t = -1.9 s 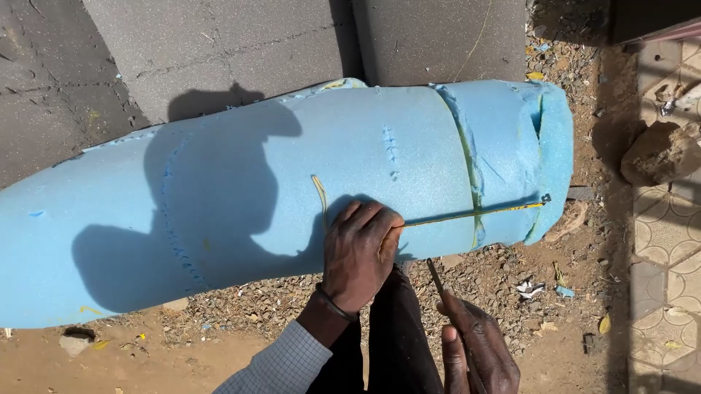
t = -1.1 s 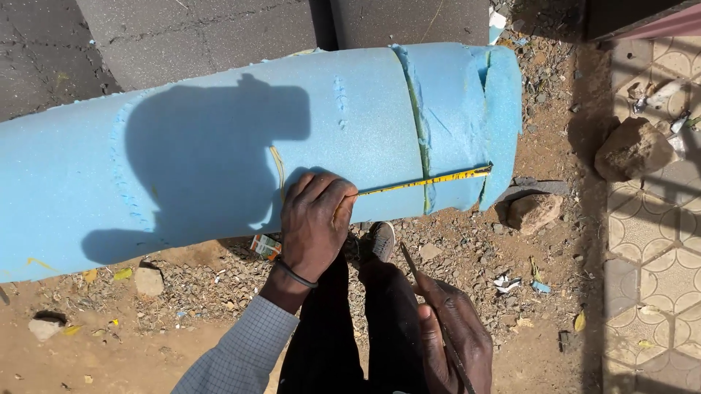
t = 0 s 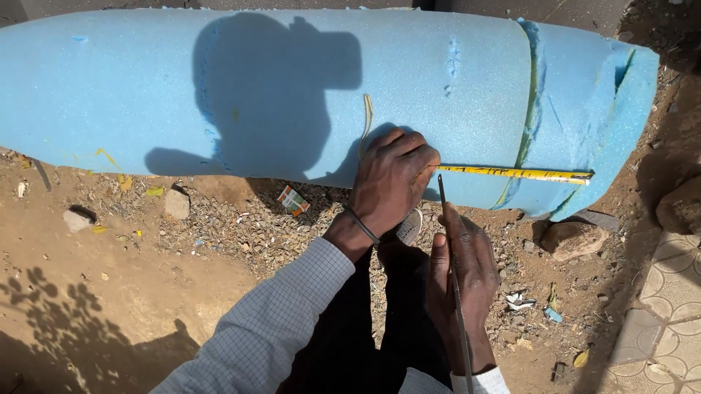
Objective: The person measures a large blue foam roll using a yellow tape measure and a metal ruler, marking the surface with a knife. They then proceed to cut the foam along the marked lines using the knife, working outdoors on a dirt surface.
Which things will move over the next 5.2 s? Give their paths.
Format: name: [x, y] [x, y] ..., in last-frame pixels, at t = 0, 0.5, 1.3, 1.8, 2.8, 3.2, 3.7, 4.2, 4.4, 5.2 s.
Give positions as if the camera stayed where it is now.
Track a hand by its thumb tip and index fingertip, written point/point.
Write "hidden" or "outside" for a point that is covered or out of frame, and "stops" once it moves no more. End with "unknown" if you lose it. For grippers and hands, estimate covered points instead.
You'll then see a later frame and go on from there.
yellow tape measure: [458, 169] [450, 150] [448, 146] [441, 143] [356, 74] [354, 71] [354, 73] [358, 71] [359, 70] [362, 76]
thin metal hacksaw blade: [457, 290] [447, 279] [446, 266] [453, 252] [457, 248] [454, 256] [435, 262] [436, 233] [437, 220] [429, 240]
left hand: [432, 162]/[429, 171] [433, 154]/[432, 153] [432, 148]/[436, 143] [430, 146]/[436, 140] [353, 82]/[350, 78] [348, 84]/[346, 84] [348, 84]/[346, 87] [350, 81]/[347, 80] [350, 83]/[347, 79] [352, 86]/[351, 87]
right hand: [442, 239]/[449, 207] [440, 233]/[446, 202] [441, 217]/[450, 182] [445, 194]/[454, 157] [442, 195]/[450, 161] [441, 215]/[447, 184] [457, 261]/[458, 218] [433, 237]/[441, 239] [436, 223]/[440, 226] [427, 246]/[429, 251]

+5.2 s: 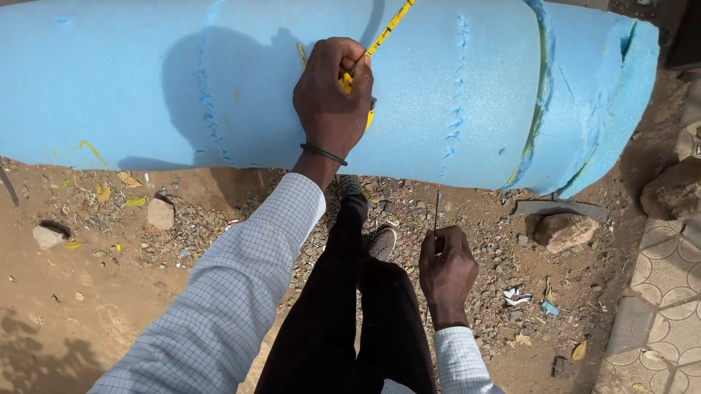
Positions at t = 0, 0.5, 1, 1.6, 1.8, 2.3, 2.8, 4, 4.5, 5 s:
yellow tape measure: [371, 50] [363, 76] [360, 78] [362, 73] [366, 65] [379, 53] [380, 53] outside outside outside
thin metal hacksaw blade: [436, 228] [436, 218] [437, 215] [436, 221] [440, 255] [488, 245] [559, 110] outside outside outside
left hand: [360, 62]/[360, 61] [365, 61]/[366, 62] [367, 59]/[367, 61] [369, 57]/[367, 60] [369, 58]/[368, 59] [370, 63]/[366, 62] [372, 63]/[370, 65] outside [391, 6]/[389, 5] [392, 9]/[390, 6]
right hand: [434, 233]/[436, 238] [434, 221]/[436, 229] [438, 217]/[439, 224] [438, 228]/[441, 236] [440, 264]/[444, 271] [479, 164]/[503, 129] [598, 25]/outside outside outside outside/[461, 11]

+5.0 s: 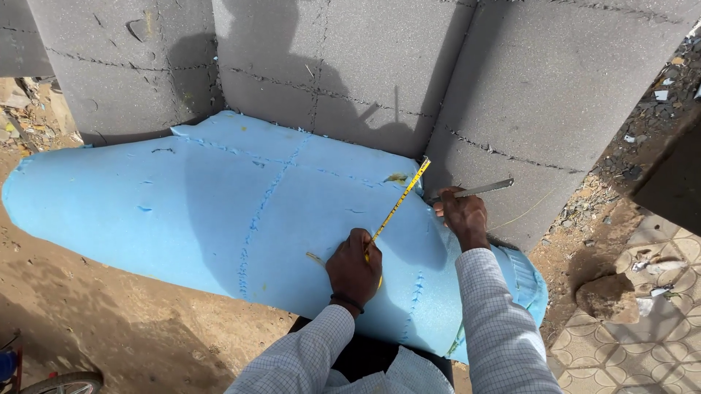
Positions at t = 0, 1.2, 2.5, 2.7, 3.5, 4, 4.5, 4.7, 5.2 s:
yellow tape measure: [379, 232] [378, 233] [378, 232] [378, 232] [380, 228] [382, 225] [369, 237] [339, 245] [285, 296]
thin metal hacksaw blade: [473, 190] [466, 258] [457, 327] [456, 382] [446, 373] outside outside outside [427, 393]
left hand: [370, 244]/[368, 244] [370, 243]/[368, 244] [370, 240]/[368, 241] [371, 240]/[368, 240] [373, 238]/[370, 237] [374, 235]/[370, 233] [363, 246]/[360, 242] [333, 253]/[331, 249] [281, 306]/[282, 300]
right hand: [438, 195]/[434, 202] [445, 236]/[437, 228] [438, 290]/[432, 275] [437, 334]/[429, 314] [430, 329]/[426, 308] [409, 387]/[406, 363] [405, 393]/[400, 370] [411, 392]/[407, 368] [409, 380]/[419, 341]

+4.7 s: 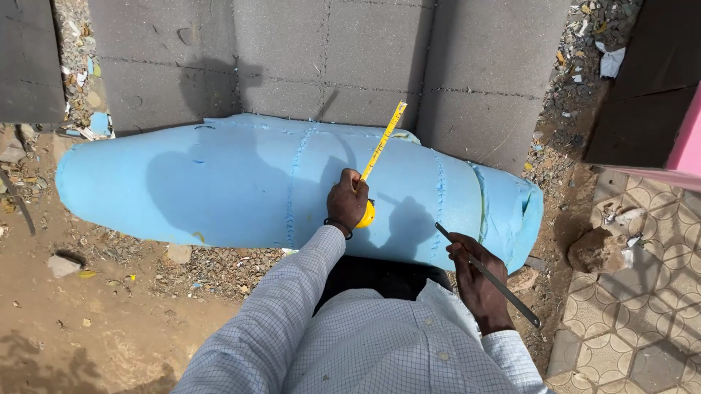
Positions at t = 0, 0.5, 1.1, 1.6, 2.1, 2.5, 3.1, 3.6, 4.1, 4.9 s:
yellow tape measure: [366, 173] [320, 239] [269, 314] [257, 246] [193, 194] [193, 180] [202, 165] [193, 149] [199, 142] [188, 114]
thin metal hacksaw blade: [486, 274] [470, 255] [434, 292] [420, 283] [263, 264] [279, 270] [305, 249] [246, 155] [232, 139] [288, 103]
left hand: [362, 180]/[359, 180] [317, 248]/[316, 246] [275, 322]/[275, 320] [259, 258]/[259, 257] [185, 201]/[187, 200] [184, 187]/[184, 185] [191, 170]/[189, 168] [179, 147]/[181, 147] [189, 138]/[187, 139] [155, 115]/[158, 113]
right hand: [458, 243]/[449, 235] [454, 235]/[453, 215] [420, 286]/[413, 261] [399, 269]/[396, 237] [234, 236]/[240, 220] [255, 241]/[262, 225] [283, 216]/[289, 207] [233, 164]/[243, 166] [231, 151]/[238, 150] [291, 116]/[294, 114]

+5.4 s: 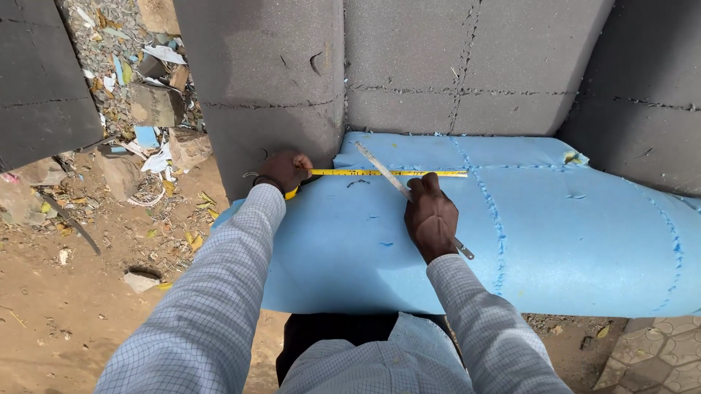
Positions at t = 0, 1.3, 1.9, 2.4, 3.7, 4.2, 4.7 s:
yellow tape measure: [345, 173] [366, 168] stops
thin metal hacksaw blade: [409, 195] [413, 217] [442, 176] [448, 186] [382, 193] [366, 185] [368, 184]
left hand: [312, 174]/[312, 171] [326, 169]/[330, 171] [327, 170]/[332, 173] [329, 169]/[331, 170] [329, 169]/[330, 169] [329, 166]/[330, 171] [325, 165]/[330, 169]
right hand: [416, 199]/[410, 190] [415, 225]/[418, 218] [426, 156]/[405, 185] [382, 179]/[386, 206] [337, 174]/[337, 170] stops

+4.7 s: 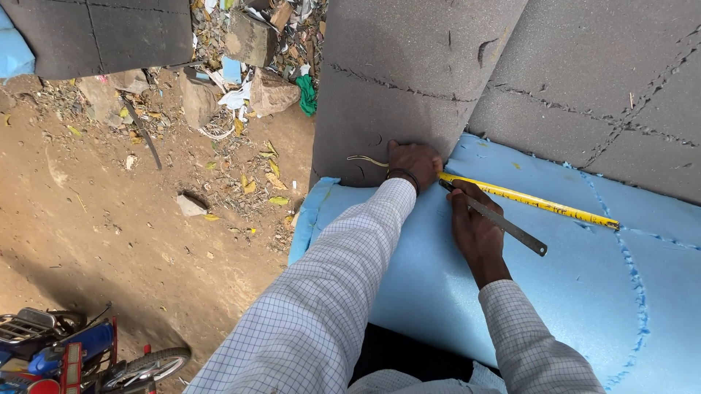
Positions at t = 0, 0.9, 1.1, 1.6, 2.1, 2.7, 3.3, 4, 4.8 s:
yellow tape measure: [484, 187] [489, 179] [498, 166] [500, 165] [500, 161] [498, 160] [495, 161] [415, 166] [319, 167]
thin metal hacksaw blade: [493, 217] [502, 219] [497, 212] [518, 216] [513, 208] [506, 189] [526, 209] [564, 324] [430, 151]
left hand: [436, 172]/[440, 177] [439, 172]/[439, 175] [441, 168]/[439, 172] [442, 167]/[439, 170] [441, 166]/[441, 169] [441, 164]/[442, 167] [439, 164]/[440, 168] [356, 169]/[361, 168] [268, 162]/[270, 160]
right hand: [461, 188]/[452, 183] [463, 196]/[452, 188] [462, 190]/[452, 182] [468, 196]/[456, 190] [465, 196]/[453, 191] [463, 183]/[453, 183] [470, 199]/[454, 193] [511, 269]/[499, 252] [450, 194]/[446, 194]

